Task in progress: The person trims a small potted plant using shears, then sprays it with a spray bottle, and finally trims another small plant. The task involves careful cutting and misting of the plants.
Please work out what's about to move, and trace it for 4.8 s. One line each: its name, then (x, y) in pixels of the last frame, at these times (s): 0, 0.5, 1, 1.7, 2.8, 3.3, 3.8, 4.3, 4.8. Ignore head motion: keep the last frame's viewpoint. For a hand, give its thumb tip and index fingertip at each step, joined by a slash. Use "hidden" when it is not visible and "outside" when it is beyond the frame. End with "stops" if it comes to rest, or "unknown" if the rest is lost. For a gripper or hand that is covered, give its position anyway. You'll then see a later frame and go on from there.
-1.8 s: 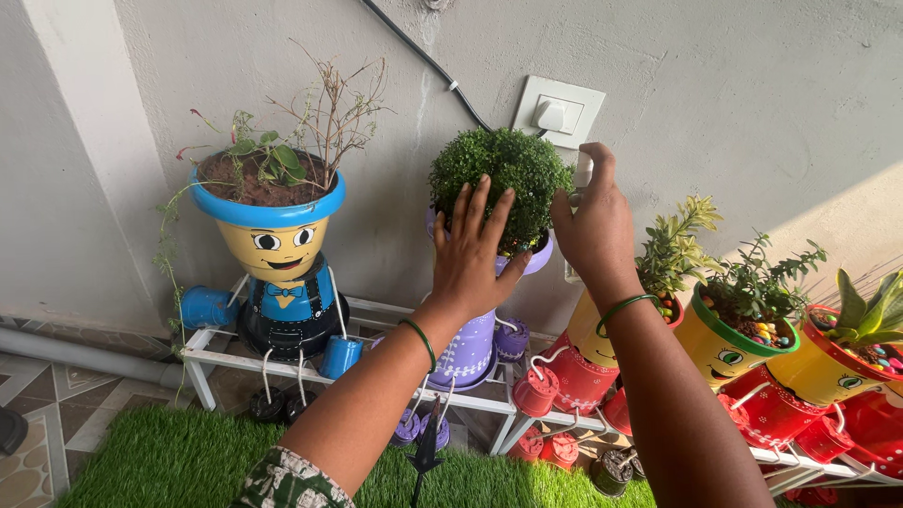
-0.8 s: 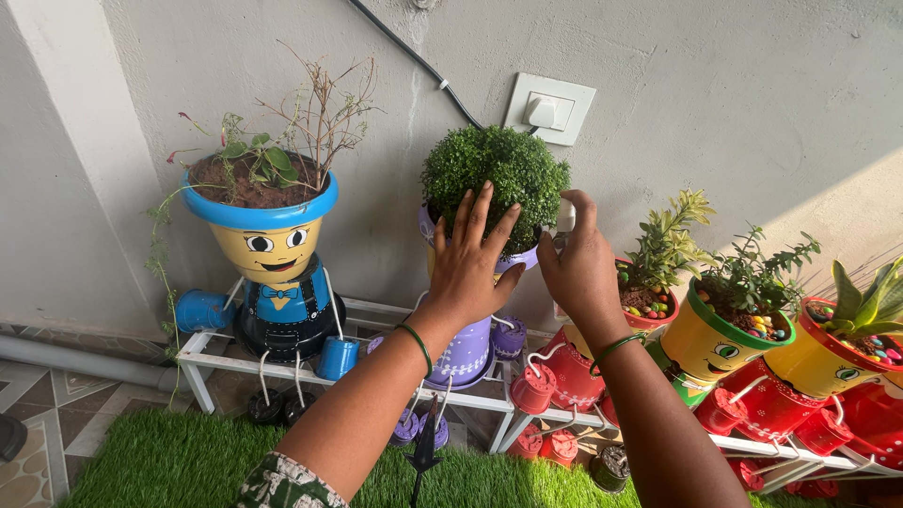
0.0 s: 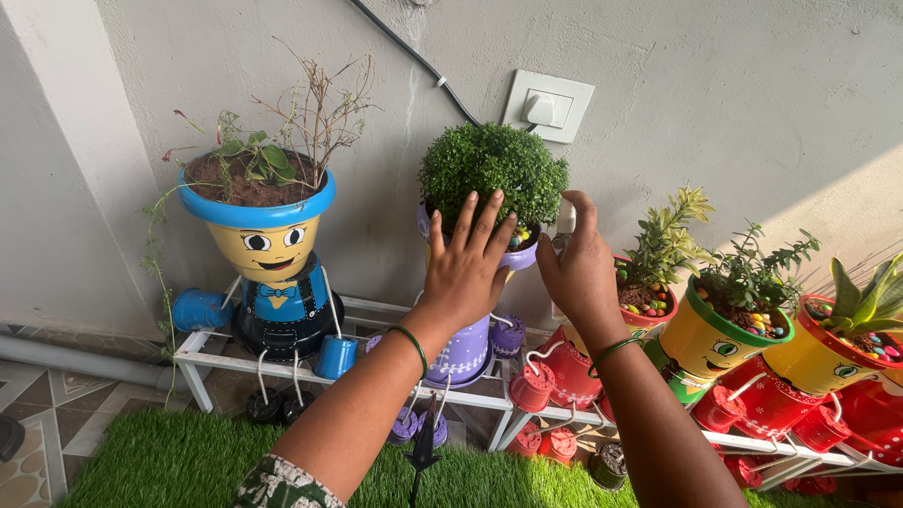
small clear spray bottle: (563, 257) (557, 260) (549, 260) (545, 253) (561, 258) (548, 274) (555, 268) (575, 261) (581, 254)
left hand: (506, 272)/(514, 216) (493, 270)/(490, 213) (493, 275)/(493, 219) (500, 286)/(511, 228) (480, 277)/(476, 231) (491, 289)/(491, 240) (486, 294)/(488, 248) (535, 303)/(543, 254) (534, 253)/(539, 220)
right hand: (544, 239)/(570, 195) (537, 247)/(563, 199) (526, 246)/(553, 197) (524, 235)/(548, 188) (542, 245)/(569, 202) (531, 263)/(553, 222) (537, 256)/(564, 214) (558, 248)/(584, 209) (567, 242)/(592, 201)

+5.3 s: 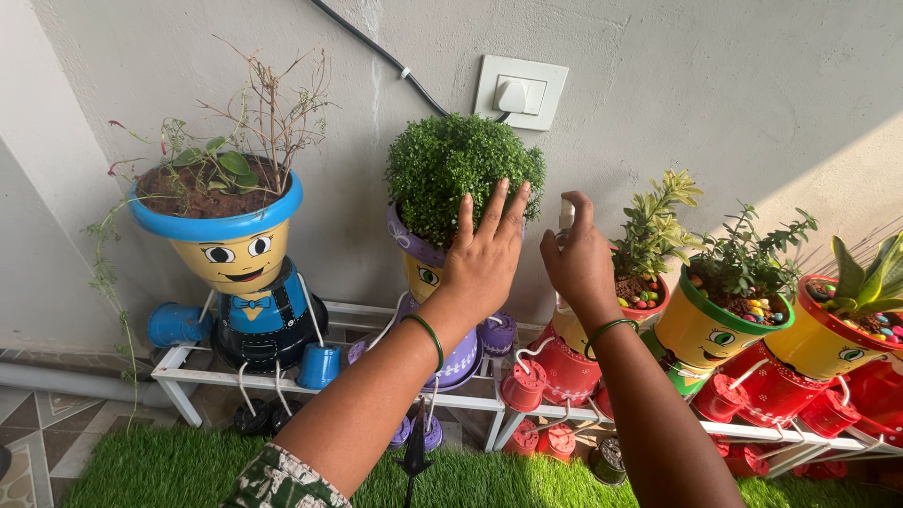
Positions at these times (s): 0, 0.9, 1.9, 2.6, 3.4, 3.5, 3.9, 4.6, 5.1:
small clear spray bottle: (563, 248) (569, 231) (564, 199) (545, 206) (517, 195) (515, 193) (499, 180) (478, 200) (474, 224)
left hand: (509, 250)/(513, 214) (522, 243)/(536, 186) (505, 239)/(491, 168) (497, 229)/(442, 160) (497, 254)/(455, 188) (497, 254)/(455, 189) (491, 259)/(454, 192) (454, 232)/(399, 185) (450, 237)/(408, 182)
right hand: (550, 236)/(572, 193) (552, 219)/(578, 175) (540, 181)/(574, 124) (520, 189)/(547, 131) (497, 178)/(514, 122) (493, 176)/(510, 118) (482, 166)/(495, 104) (462, 190)/(466, 135) (460, 218)/(461, 166)

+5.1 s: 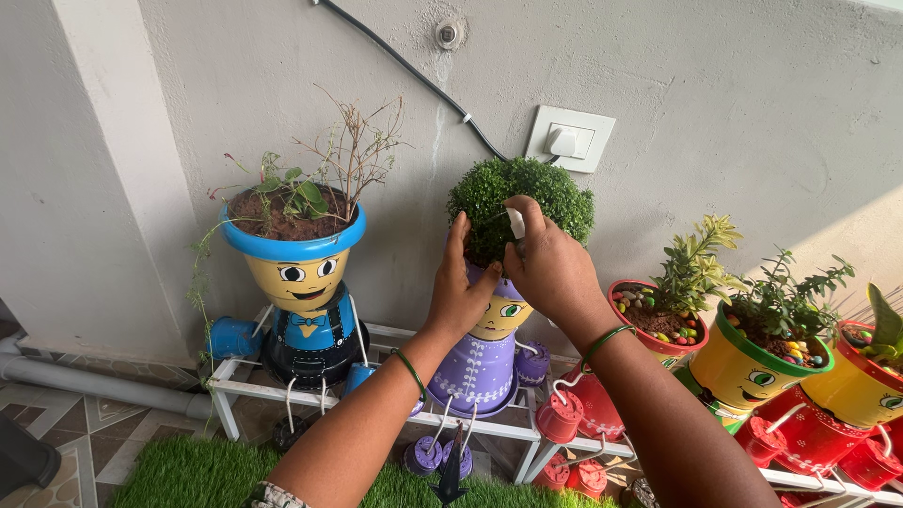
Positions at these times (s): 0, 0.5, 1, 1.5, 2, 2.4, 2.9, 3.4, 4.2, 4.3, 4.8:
small clear spray bottle: (523, 254) (548, 238) (570, 219) (584, 246) (595, 258) (601, 260) (617, 264) (620, 265) (615, 251) (614, 249) (606, 232)
left hand: (495, 266)/(459, 214) (501, 276)/(473, 215) (519, 296)/(509, 232) (535, 311)/(548, 248) (536, 301)/(560, 254) (529, 295)/(538, 243) (544, 292)/(568, 255) (538, 279)/(556, 238) (561, 265)/(553, 195) (564, 271)/(561, 209) (563, 306)/(570, 245)
right hand: (510, 249)/(514, 201) (535, 225)/(545, 176) (553, 204)/(572, 158) (564, 225)/(585, 182) (575, 243)/(597, 196) (579, 245)/(607, 198) (596, 247)/(626, 202) (601, 248)/(625, 207) (596, 235)/(626, 188) (596, 234)/(623, 187) (585, 216)/(613, 167)

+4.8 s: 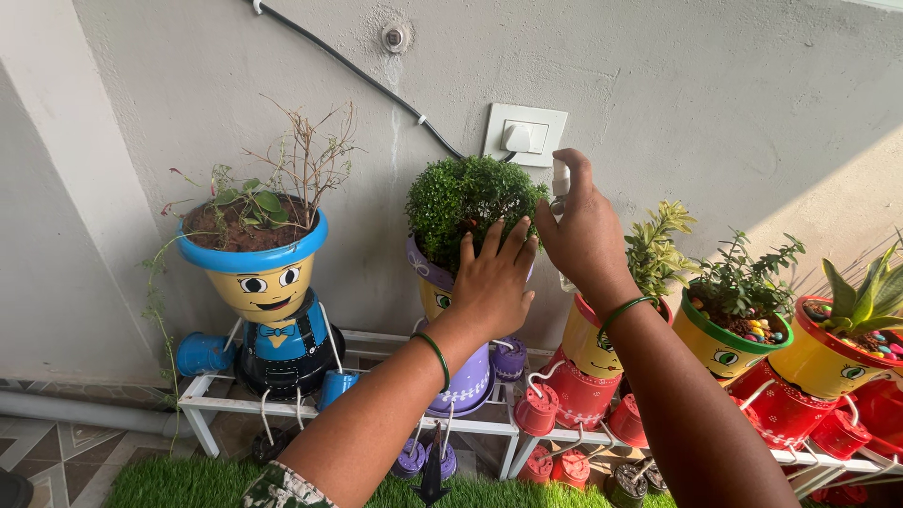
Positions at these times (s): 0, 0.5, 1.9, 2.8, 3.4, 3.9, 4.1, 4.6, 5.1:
small clear spray bottle: (562, 220) (553, 215) (504, 216) (546, 226) (570, 243) (576, 245) (579, 246) (589, 253) (586, 261)
left hand: (529, 296)/(530, 235) (509, 253)/(498, 192) (518, 276)/(484, 205) (504, 266)/(464, 199) (516, 285)/(526, 250) (502, 269)/(507, 227) (500, 275)/(505, 235) (528, 288)/(544, 252) (532, 285)/(524, 235)
right hand: (541, 205)/(564, 157) (530, 199)/(556, 146) (493, 208)/(492, 158) (530, 213)/(541, 163) (549, 231)/(565, 183) (559, 230)/(573, 187) (561, 231)/(582, 189) (571, 238)/(592, 196) (568, 246)/(586, 206)

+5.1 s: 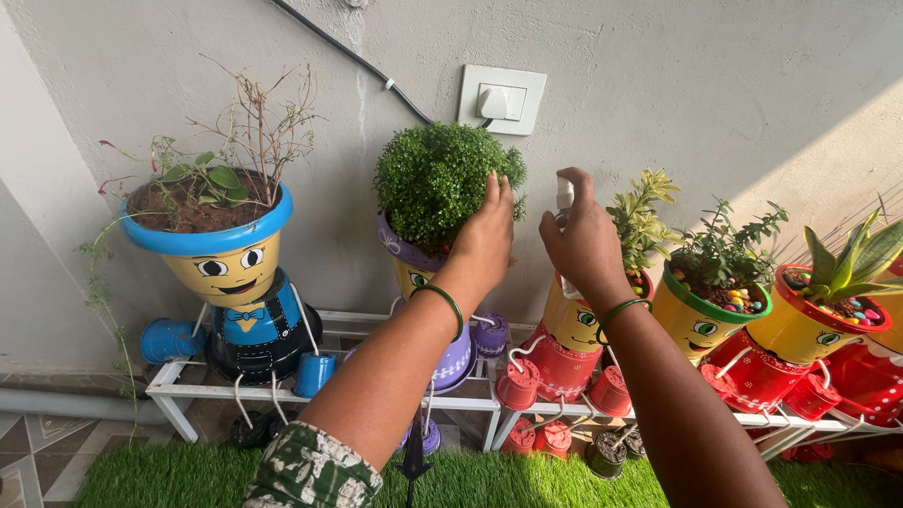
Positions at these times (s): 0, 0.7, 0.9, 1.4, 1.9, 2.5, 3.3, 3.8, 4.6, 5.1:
small clear spray bottle: (566, 233) (558, 234) (554, 237) (542, 237) (534, 248) (516, 344) (471, 478) (463, 485) (464, 482) (457, 479)
left hand: (511, 259)/(503, 207) (504, 251)/(516, 203) (495, 239)/(475, 180) (494, 272)/(488, 214) (493, 283)/(492, 221) (488, 393)/(489, 348) (453, 494)/(450, 468) (452, 489)/(450, 468) (453, 488)/(452, 463) (451, 500)/(446, 469)
right hand: (548, 218)/(566, 174) (539, 219)/(562, 176) (535, 221)/(553, 175) (521, 222)/(537, 175) (511, 233)/(531, 187) (498, 347)/(527, 301) (450, 484)/(467, 450) (456, 475)/(459, 462) (456, 479)/(466, 451) (456, 486)/(472, 457)

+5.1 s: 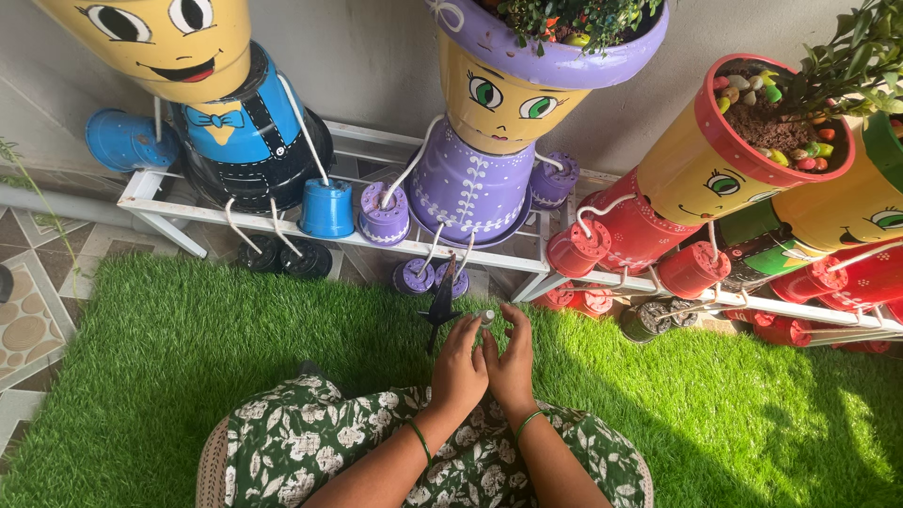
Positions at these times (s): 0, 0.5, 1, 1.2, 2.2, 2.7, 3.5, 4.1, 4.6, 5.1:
black pruning shears: (440, 310) (440, 310) (438, 313) (442, 314) (502, 349) (701, 390) outside outside outside outside
left hand: (478, 347)/(476, 317) (446, 340)/(432, 319) (437, 333)/(419, 316) (437, 335)/(424, 321) (492, 347)/(491, 351) (647, 362)/(636, 365) (840, 271)/(825, 280) (801, 199)/(800, 158) (743, 187)/(769, 149) (732, 182)/(760, 143)
right hand: (485, 335)/(507, 309) (449, 357)/(451, 339) (427, 363)/(430, 328) (426, 365)/(428, 332) (489, 414)/(497, 370) (654, 449)/(690, 421) (860, 346)/(888, 319) outside outside outside

